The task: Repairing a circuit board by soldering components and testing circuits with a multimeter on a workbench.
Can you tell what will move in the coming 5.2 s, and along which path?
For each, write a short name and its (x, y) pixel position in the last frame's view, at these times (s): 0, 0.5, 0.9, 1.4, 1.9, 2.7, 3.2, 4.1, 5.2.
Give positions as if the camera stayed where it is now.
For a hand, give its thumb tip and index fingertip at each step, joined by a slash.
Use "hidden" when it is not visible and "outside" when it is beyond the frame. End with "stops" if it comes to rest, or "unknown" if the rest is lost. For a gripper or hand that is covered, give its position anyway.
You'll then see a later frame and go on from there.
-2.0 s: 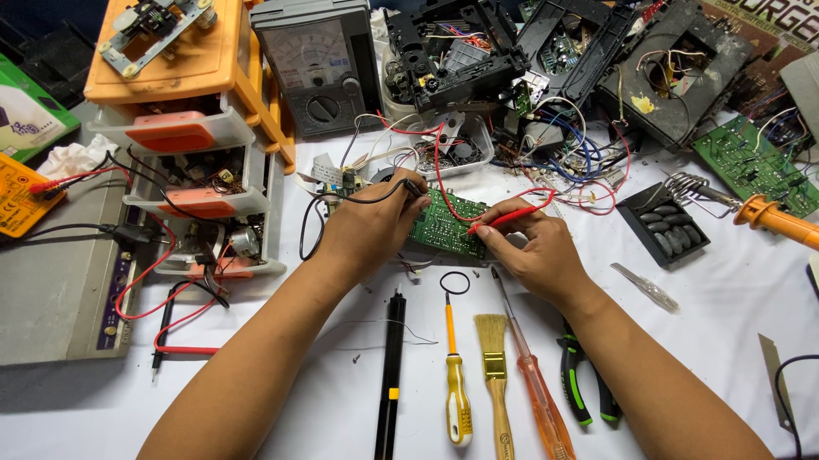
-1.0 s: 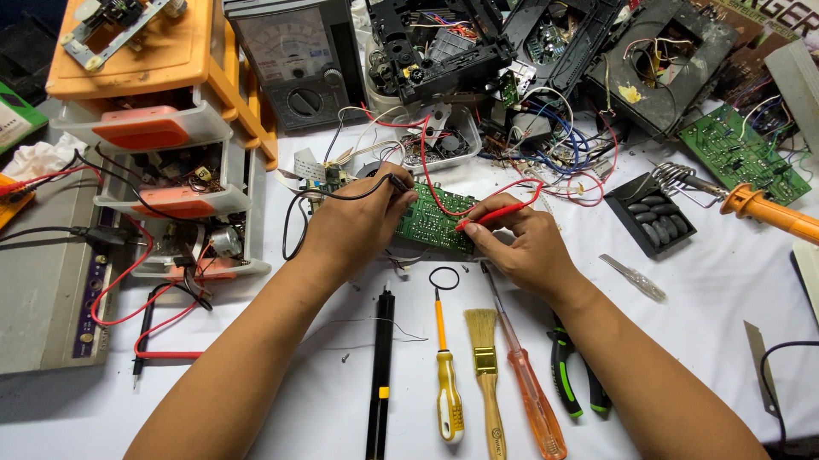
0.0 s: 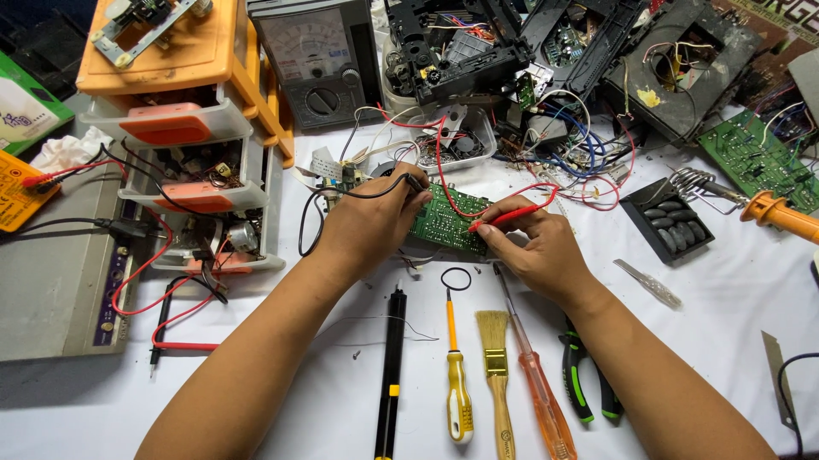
red multimeter probe: (511, 215) (511, 214) (511, 216) (542, 199) (530, 206) (530, 206) (529, 206) (529, 206) (523, 212)
right hand: (483, 229)/(483, 219) (483, 228)/(483, 218) (484, 228)/(484, 218) (511, 210)/(513, 200) (503, 218)/(506, 211) (505, 217)/(506, 214) (503, 217)/(505, 215) (504, 218)/(504, 213) (498, 221)/(497, 215)

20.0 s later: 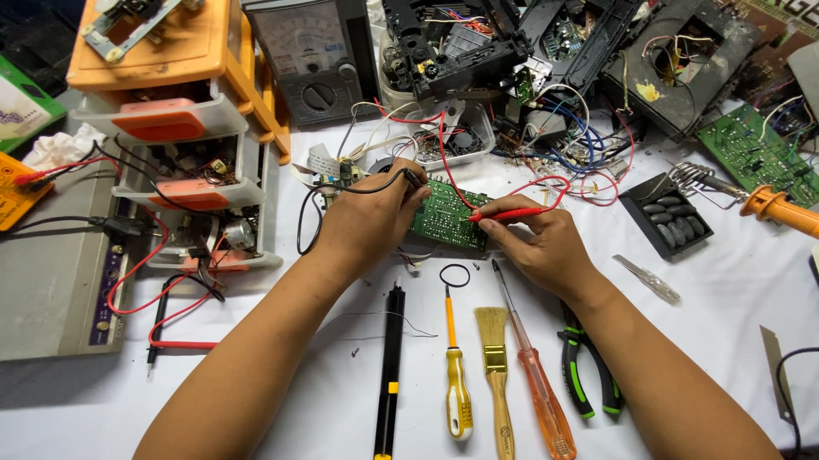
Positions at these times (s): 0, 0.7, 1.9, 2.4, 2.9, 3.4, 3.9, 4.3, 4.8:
red multimeter probe: (512, 213) (513, 213) (513, 213) (534, 197) (533, 199) (533, 198) stops
right hand: (483, 222)/(479, 212) (481, 222)/(477, 210) (485, 219)/(482, 207) (507, 208)/(506, 203) (505, 209)/(504, 204) (507, 208)/(506, 204) (507, 208)/(506, 204) (512, 203)/(511, 199) (511, 203)/(512, 199)

